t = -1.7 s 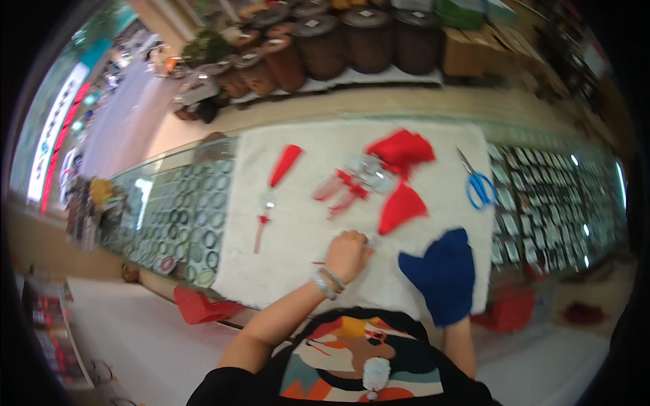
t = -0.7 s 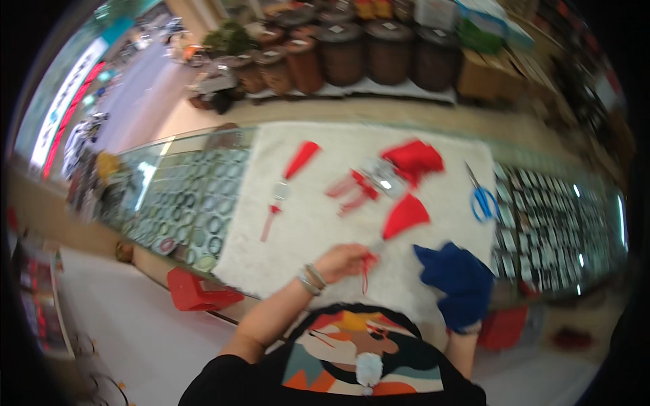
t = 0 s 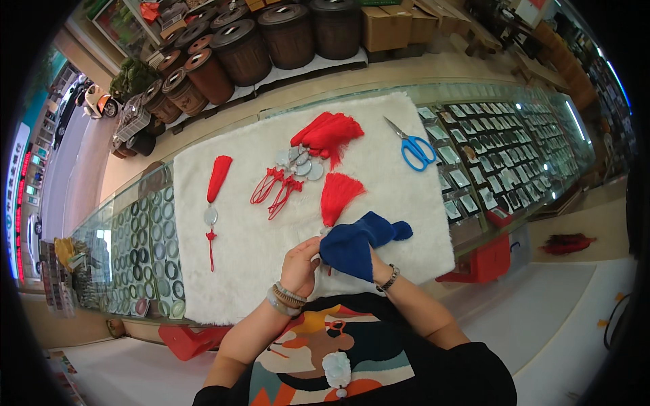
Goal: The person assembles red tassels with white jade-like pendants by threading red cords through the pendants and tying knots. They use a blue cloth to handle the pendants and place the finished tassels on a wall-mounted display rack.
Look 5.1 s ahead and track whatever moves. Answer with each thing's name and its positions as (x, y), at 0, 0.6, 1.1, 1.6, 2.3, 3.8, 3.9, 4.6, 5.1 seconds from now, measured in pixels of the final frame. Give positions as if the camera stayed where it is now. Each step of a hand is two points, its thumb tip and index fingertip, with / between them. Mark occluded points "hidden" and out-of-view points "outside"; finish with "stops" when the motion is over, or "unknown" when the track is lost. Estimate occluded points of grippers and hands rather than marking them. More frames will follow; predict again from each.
red tassel ornament with jade pendant: (329, 223) (334, 230) (333, 224) (335, 223) (329, 203) (312, 255) (314, 257) (312, 251) (299, 253)
left hand: (321, 241)/(328, 238) (315, 236)/(325, 231) outside outside (329, 230)/(337, 213) (325, 257)/(324, 255) (328, 258)/(327, 255) (320, 252)/(322, 252) (299, 249)/(302, 250)
right hand: (327, 252)/(328, 249) (345, 252)/(347, 250) (339, 246)/(342, 251) (341, 241)/(339, 239) (336, 257)/(331, 254) (329, 257)/(331, 254) (328, 257)/(334, 252) (331, 257)/(331, 259) (351, 266)/(341, 251)

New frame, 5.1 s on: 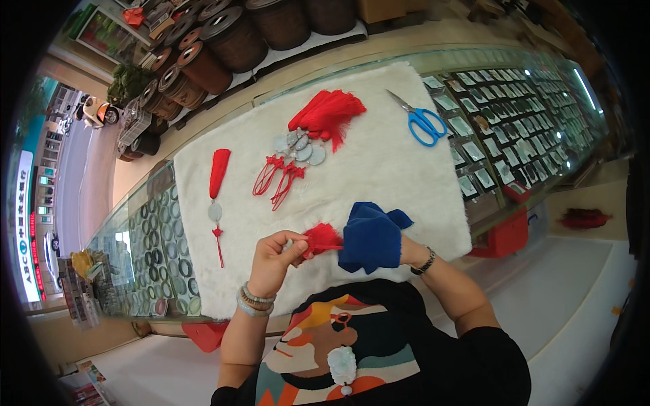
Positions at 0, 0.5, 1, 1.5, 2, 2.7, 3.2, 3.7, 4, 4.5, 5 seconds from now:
red tassel ornament with jade pendant: (304, 246) (299, 257) (288, 251) (286, 252) (293, 252) (276, 247) (312, 254) (313, 255) stops
dark blue cloth: (372, 238) (379, 222) (355, 236) (379, 228) (339, 242) (367, 233) (345, 236) (353, 236) (345, 233) (354, 235) (351, 232)
left hand: (303, 242)/(307, 242) (304, 254)/(308, 251) (297, 245)/(299, 243) (289, 252)/(293, 249) (302, 248)/(305, 242) (268, 228)/(277, 223) (306, 236)/(313, 228) (308, 234)/(313, 232) (310, 239)/(314, 236) (314, 236)/(321, 239) (315, 239)/(320, 238)
right hand: (360, 256)/(348, 240) (361, 249)/(349, 232) (341, 261)/(327, 248) (359, 245)/(351, 237) (323, 259)/(317, 252) (358, 237)/(344, 231) (317, 241)/(319, 234) (328, 248)/(322, 239) (315, 239)/(323, 234) (325, 248)/(322, 238) (323, 241)/(327, 234)

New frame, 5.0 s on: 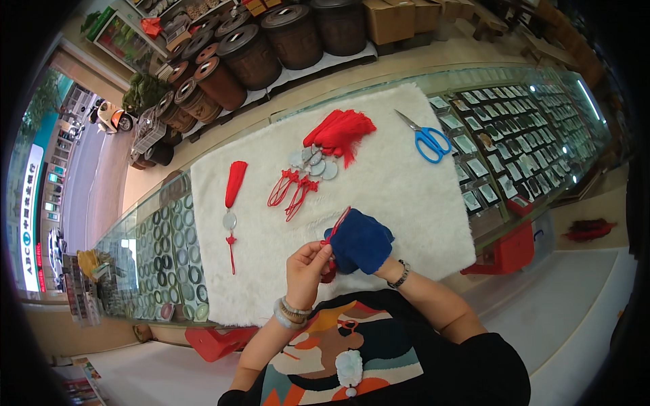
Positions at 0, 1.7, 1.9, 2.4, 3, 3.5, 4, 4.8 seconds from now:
red tassel ornament with jade pendant: (328, 264) (331, 249) (323, 248) (323, 247) (322, 255) (328, 267) (323, 265) (328, 254)
left hand: (326, 247)/(331, 247) (325, 248)/(319, 227) (319, 245)/(314, 228) (323, 249)/(320, 237) (319, 248)/(318, 235) (322, 255)/(327, 250) (320, 251)/(327, 241) (325, 248)/(324, 239)

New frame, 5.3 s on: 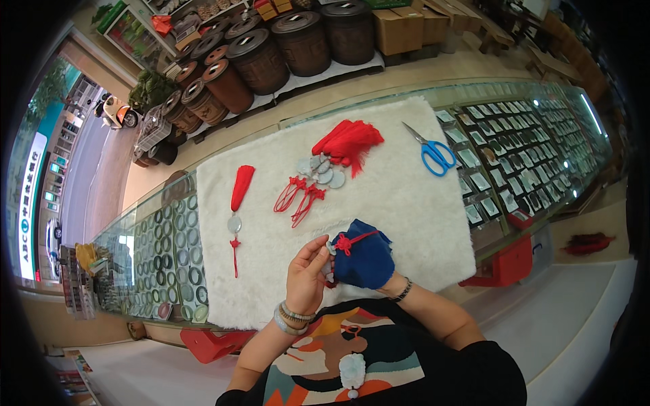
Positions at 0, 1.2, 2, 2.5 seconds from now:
red tassel ornament with jade pendant: (330, 264) (322, 258) (326, 248) (328, 245)

